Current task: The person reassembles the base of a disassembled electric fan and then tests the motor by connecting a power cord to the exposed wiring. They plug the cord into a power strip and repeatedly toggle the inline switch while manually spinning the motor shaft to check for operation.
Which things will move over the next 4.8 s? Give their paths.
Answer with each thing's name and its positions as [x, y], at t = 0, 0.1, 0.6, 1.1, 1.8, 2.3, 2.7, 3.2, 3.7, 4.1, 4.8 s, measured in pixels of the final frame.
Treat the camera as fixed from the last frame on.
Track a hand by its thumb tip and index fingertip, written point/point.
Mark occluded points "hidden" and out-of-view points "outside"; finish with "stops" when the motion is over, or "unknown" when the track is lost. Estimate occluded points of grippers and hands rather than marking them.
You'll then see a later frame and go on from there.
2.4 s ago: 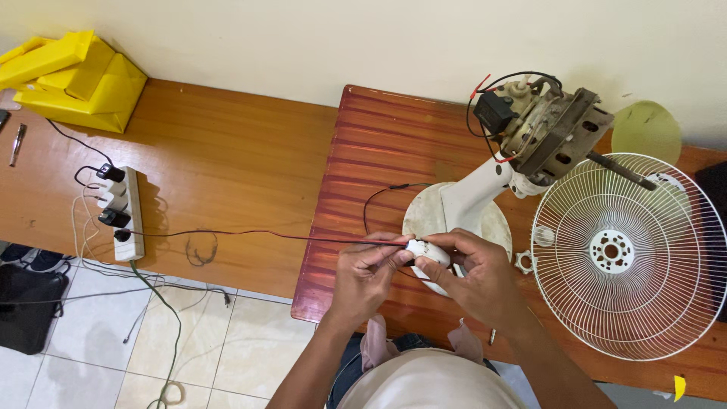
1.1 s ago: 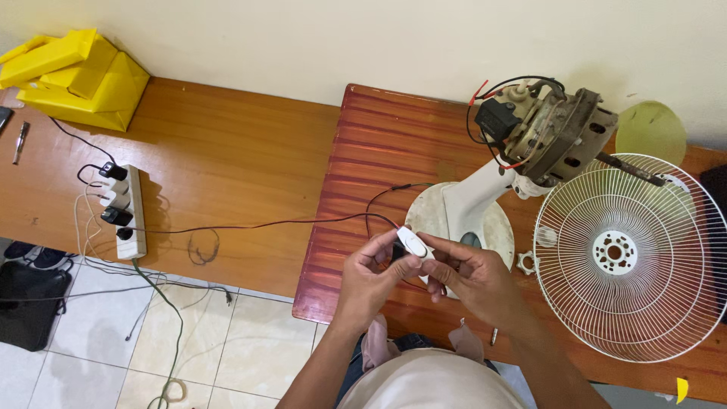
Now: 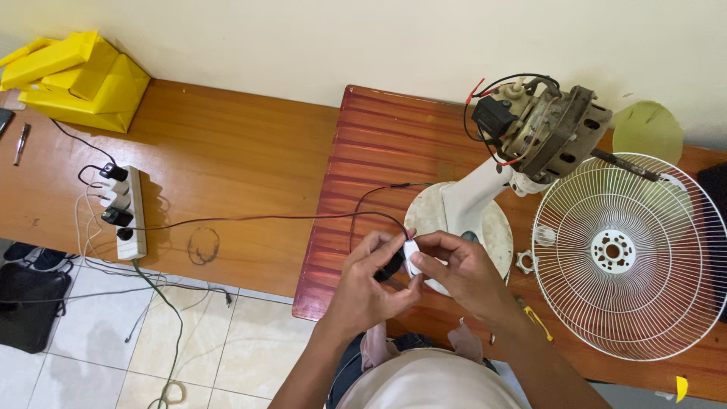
white inline switch on red-black cord: [412, 258] [412, 259] [416, 254] [416, 252] [416, 252] [421, 256] [404, 250] [409, 255] [408, 255] [416, 253] [429, 254]
piece of black electrical tape: [390, 267] [388, 268] [395, 259] [395, 257] [396, 256] [396, 261] [382, 254] [396, 262] hidden hidden hidden
left hand: [419, 280]/[412, 230] [417, 282]/[412, 231] [426, 291]/[395, 225] [410, 289]/[391, 247] [413, 289]/[392, 243] [409, 280]/[397, 249] [401, 266]/[391, 244] [410, 276]/[397, 253] [392, 248]/[395, 243] [398, 245]/[401, 235] [384, 256]/[379, 236]
right hand: [418, 258]/[409, 244] [415, 259]/[408, 246] [417, 246]/[411, 241] [418, 243]/[410, 240] [422, 244]/[411, 238] [425, 243]/[415, 240] [417, 253]/[401, 237] [417, 252]/[403, 244] [419, 252]/[401, 236] [425, 262]/[410, 241] [420, 265]/[418, 241]

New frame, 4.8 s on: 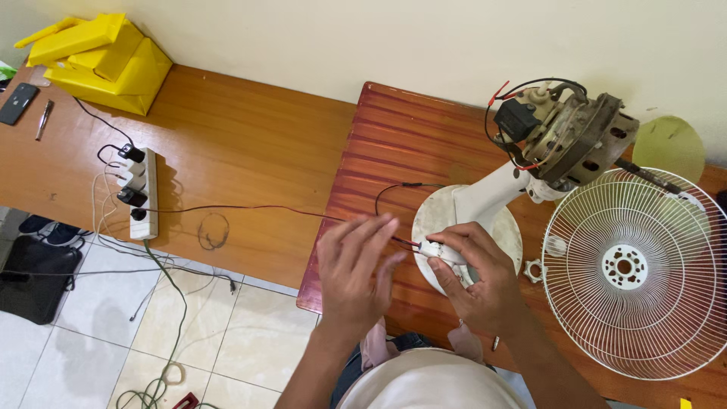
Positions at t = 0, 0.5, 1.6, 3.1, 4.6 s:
white inline switch on red-black cord: [442, 251] [444, 250] [445, 248] [448, 248] [538, 241]
piece of black electrical tape: hidden hidden hidden [428, 255] [513, 247]
left hand: [397, 250]/[394, 230] [411, 260]/[417, 242] [404, 252]/[409, 238] [424, 261]/[424, 241] [179, 199]/[179, 203]
right hand: [432, 262]/[431, 237] [434, 261]/[436, 236] [434, 258]/[434, 235] [442, 252]/[432, 238] [542, 241]/[534, 229]

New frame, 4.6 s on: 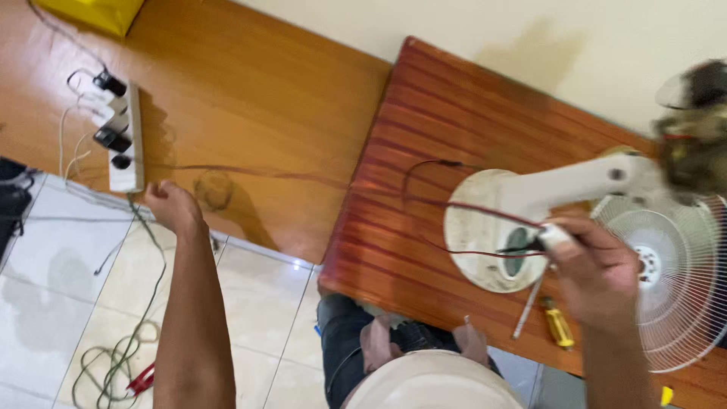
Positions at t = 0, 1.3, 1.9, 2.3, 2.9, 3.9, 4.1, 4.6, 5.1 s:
white inline switch on red-black cord: [557, 240] [601, 213] [522, 217] [504, 218] [512, 220] [488, 251] [492, 252] [497, 252] [480, 255]
black round power plug: [120, 162] [388, 208] hidden hidden hidden [418, 247] stops
piece of black electrical tape: [530, 245] [588, 217] [521, 222] [501, 231] [454, 257] [417, 232] [417, 229] [439, 235] [443, 233]
left hand: [171, 181]/[170, 185] [389, 211]/[389, 200] [510, 232]/[505, 223] [487, 247]/[485, 243] [463, 262]/[466, 245] [406, 235]/[405, 217] [407, 236]/[402, 214] [437, 237]/[425, 212] [475, 263]/[478, 240]
right hand: [562, 240]/[553, 227] [595, 236]/[591, 211] [528, 233]/[526, 213] [526, 225]/[510, 218] [540, 231]/[523, 229] [508, 264]/[497, 256] [511, 266]/[499, 257] [517, 265]/[505, 256] [500, 270]/[488, 264]

